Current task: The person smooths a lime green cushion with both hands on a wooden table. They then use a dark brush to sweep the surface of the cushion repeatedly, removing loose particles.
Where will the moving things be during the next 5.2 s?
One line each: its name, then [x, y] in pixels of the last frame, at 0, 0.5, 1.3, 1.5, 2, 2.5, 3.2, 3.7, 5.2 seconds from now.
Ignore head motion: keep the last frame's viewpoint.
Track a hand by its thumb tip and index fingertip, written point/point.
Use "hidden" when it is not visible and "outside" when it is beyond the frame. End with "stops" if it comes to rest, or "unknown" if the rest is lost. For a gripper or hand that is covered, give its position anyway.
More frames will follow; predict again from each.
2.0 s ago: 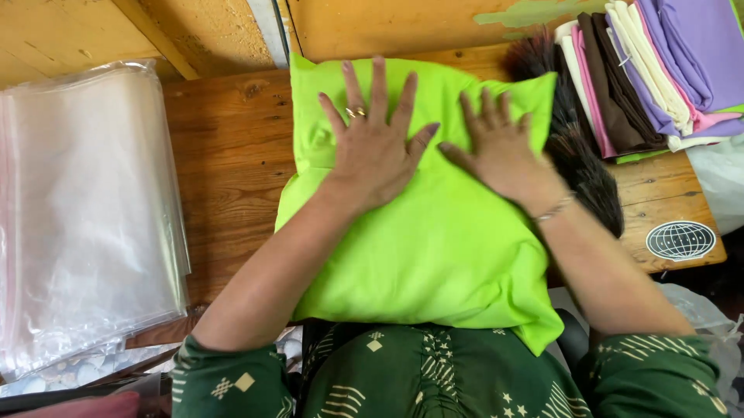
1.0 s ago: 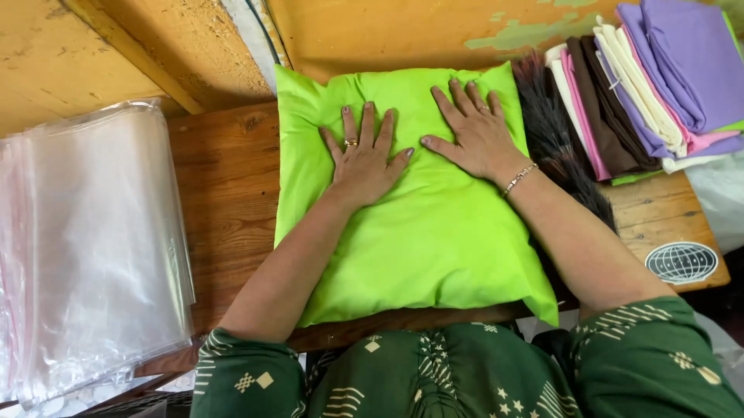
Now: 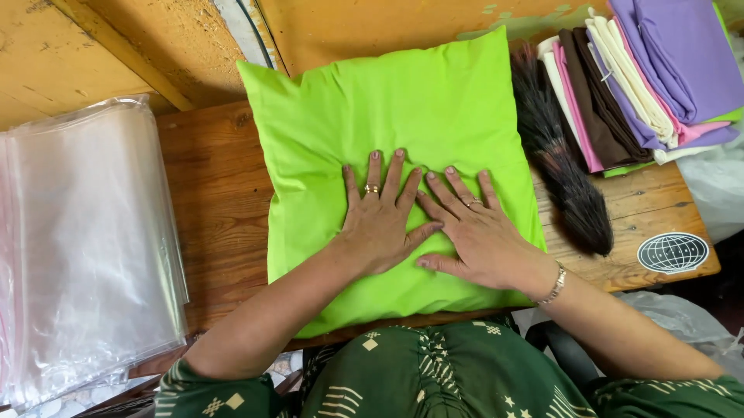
lime green cushion: [398, 188] [391, 192] [397, 189] [396, 189] [397, 192] [397, 193] [397, 190] [402, 187] [377, 198]
dark feather brush: [558, 157] [558, 157] [558, 157] [546, 133] [491, 121] [494, 146] [533, 153] [483, 177] [495, 228]
left hand: [440, 225]/[419, 174] [381, 135]/[356, 97] [386, 140]/[365, 102] [391, 137]/[367, 99] [366, 127]/[342, 98] [376, 141]/[354, 105] [380, 140]/[357, 103] [372, 146]/[351, 106] [411, 163]/[360, 132]
right hand: [415, 269]/[416, 193] [394, 149]/[404, 106] [485, 109]/[503, 85] [539, 163]/[578, 130] [493, 142]/[504, 111] [501, 149]/[499, 123] [537, 154]/[541, 135] [466, 220]/[456, 190] [487, 246]/[487, 237]

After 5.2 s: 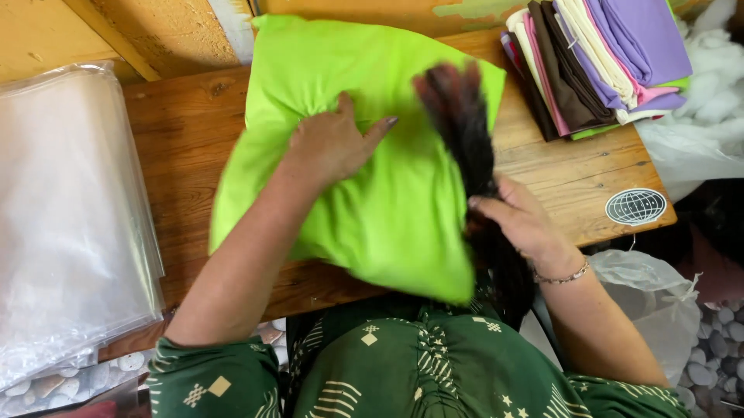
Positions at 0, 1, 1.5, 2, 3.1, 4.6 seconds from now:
lime green cushion: [363, 157] [408, 184] [404, 181] [413, 175] [364, 176] [403, 189]
dark feather brush: [479, 180] [422, 184] [488, 74] [463, 103] [411, 142] [444, 123]
left hand: [396, 115]/[343, 92] [422, 179]/[389, 123] [428, 176]/[394, 124] [431, 173]/[403, 125] [355, 102]/[327, 71] [383, 115]/[351, 78]
right hand: [471, 204]/[470, 195] [450, 207]/[437, 190] [499, 88]/[503, 94] [479, 107]/[474, 103] [433, 160]/[419, 123] [453, 114]/[443, 93]

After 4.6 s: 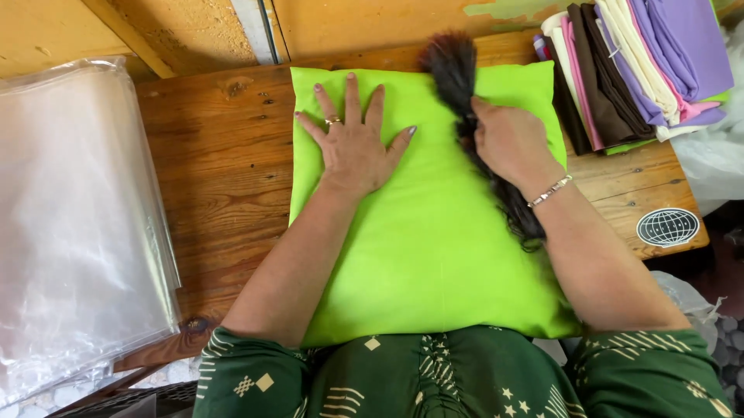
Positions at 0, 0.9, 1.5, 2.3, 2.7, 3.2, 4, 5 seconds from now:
lime green cushion: [430, 203] [432, 205] [437, 208] [415, 185] [421, 171] [427, 170] [394, 169] [433, 153]
dark feather brush: [474, 134] [415, 142] [547, 139] [551, 161] [560, 163] [483, 173] [588, 140] [588, 144]
left hand: [414, 126]/[379, 84] [421, 148]/[339, 74] [418, 135]/[353, 82] [364, 98]/[314, 60] [426, 147]/[395, 90] [407, 148]/[380, 98] [339, 164]/[267, 83] [395, 202]/[377, 165]
right hand: [485, 125]/[474, 100] [422, 126]/[406, 106] [543, 130]/[545, 107] [550, 165]/[550, 130] [561, 162]/[557, 127] [500, 196]/[488, 166] [486, 129]/[514, 93] [602, 167]/[620, 172]

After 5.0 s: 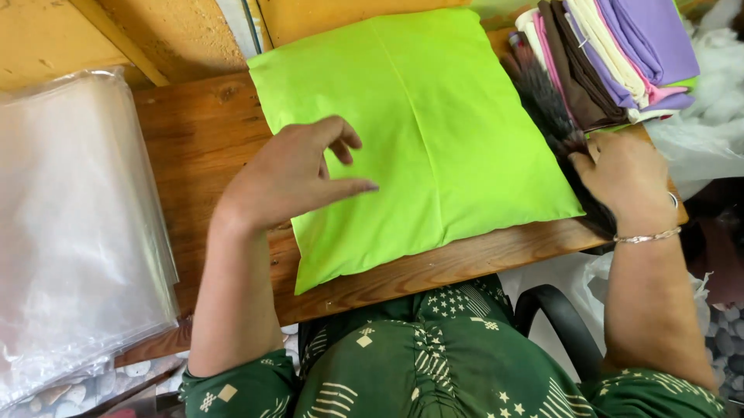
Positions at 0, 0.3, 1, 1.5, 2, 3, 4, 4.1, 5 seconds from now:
lime green cushion: [409, 142] [412, 144] [417, 185] [417, 187] [409, 180] [406, 183] [399, 174] stops
dark feather brush: [563, 134] [568, 135] [523, 103] [443, 108] [465, 128] [515, 26] [433, 128] [451, 130] [544, 149]
left hand: [375, 188]/[359, 156] [410, 165]/[385, 119] [445, 198]/[412, 137] [447, 200]/[426, 138] [442, 189]/[410, 136] [431, 196]/[395, 195] [424, 156]/[395, 134] [423, 150]/[395, 116] [406, 137]/[373, 94]
right hand: [578, 155]/[596, 159] [586, 162]/[589, 151] [533, 111]/[530, 100] [468, 106]/[452, 101] [492, 139]/[476, 125] [508, 56]/[520, 37] [465, 160]/[440, 126] [473, 155]/[457, 128] [545, 176]/[550, 167]

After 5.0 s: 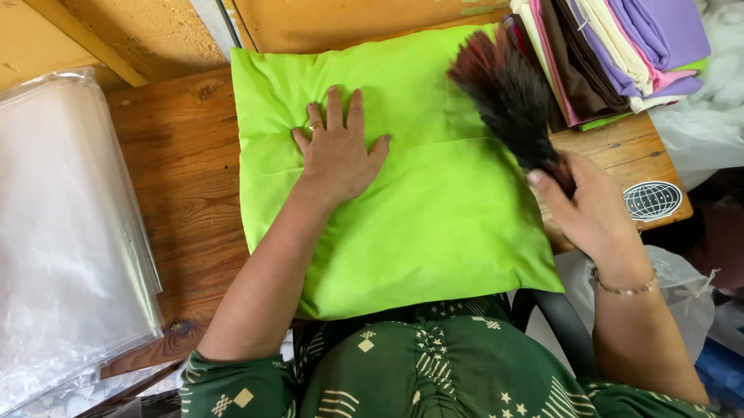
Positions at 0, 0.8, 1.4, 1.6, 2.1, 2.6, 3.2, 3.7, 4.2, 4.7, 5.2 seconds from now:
lime green cushion: [387, 174] [361, 172] [372, 169] [371, 170] [373, 169] [368, 170] [386, 208] [387, 195] [388, 193] [387, 207] [395, 202]
dark feather brush: [535, 145] [414, 182] [419, 179] [474, 126] [396, 155] [500, 93] [524, 194] [394, 192] [368, 188] [457, 70] [478, 198]
left hand: [388, 135]/[354, 90] [360, 156]/[310, 111] [399, 188]/[380, 148] [402, 178]/[372, 129] [412, 184]/[385, 142] [412, 182]/[382, 128] [385, 207]/[351, 120] [467, 266]/[452, 209] [466, 271]/[451, 224] [453, 247]/[450, 192] [336, 148]/[316, 146]
right hand: [536, 174]/[543, 163] [448, 210]/[429, 184] [454, 205]/[430, 183] [491, 138]/[482, 123] [429, 170]/[404, 152] [501, 129]/[525, 108] [548, 229]/[556, 233] [419, 180]/[403, 178] [392, 176]/[371, 177] [468, 74]/[481, 78] [498, 239]/[505, 211]

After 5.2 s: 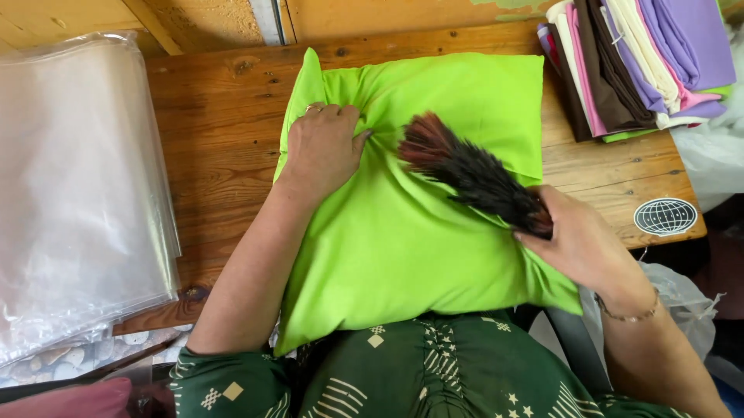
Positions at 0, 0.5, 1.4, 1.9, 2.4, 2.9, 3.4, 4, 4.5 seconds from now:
lime green cushion: [418, 192] [410, 137] [401, 172] [398, 174] [392, 171] [399, 163] [404, 159] [392, 164] [429, 192]
dark feather brush: [502, 194] [503, 8] [523, 77] [526, 93] [480, 138] [470, 191] [481, 194] [579, 112] [579, 112]
left hand: [367, 132]/[347, 129] [383, 162]/[343, 191] [423, 152]/[386, 103] [420, 155]/[386, 107] [418, 158]/[385, 110] [414, 161]/[386, 106] [419, 159]/[391, 86] [446, 198]/[412, 122] [437, 197]/[413, 132]
right hand: [518, 236]/[527, 210] [531, 19]/[526, 11] [537, 97]/[536, 65] [540, 103]/[530, 82] [504, 166]/[490, 138] [505, 221]/[475, 190] [513, 229]/[490, 193] [506, 151]/[514, 137] [499, 216]/[515, 141]

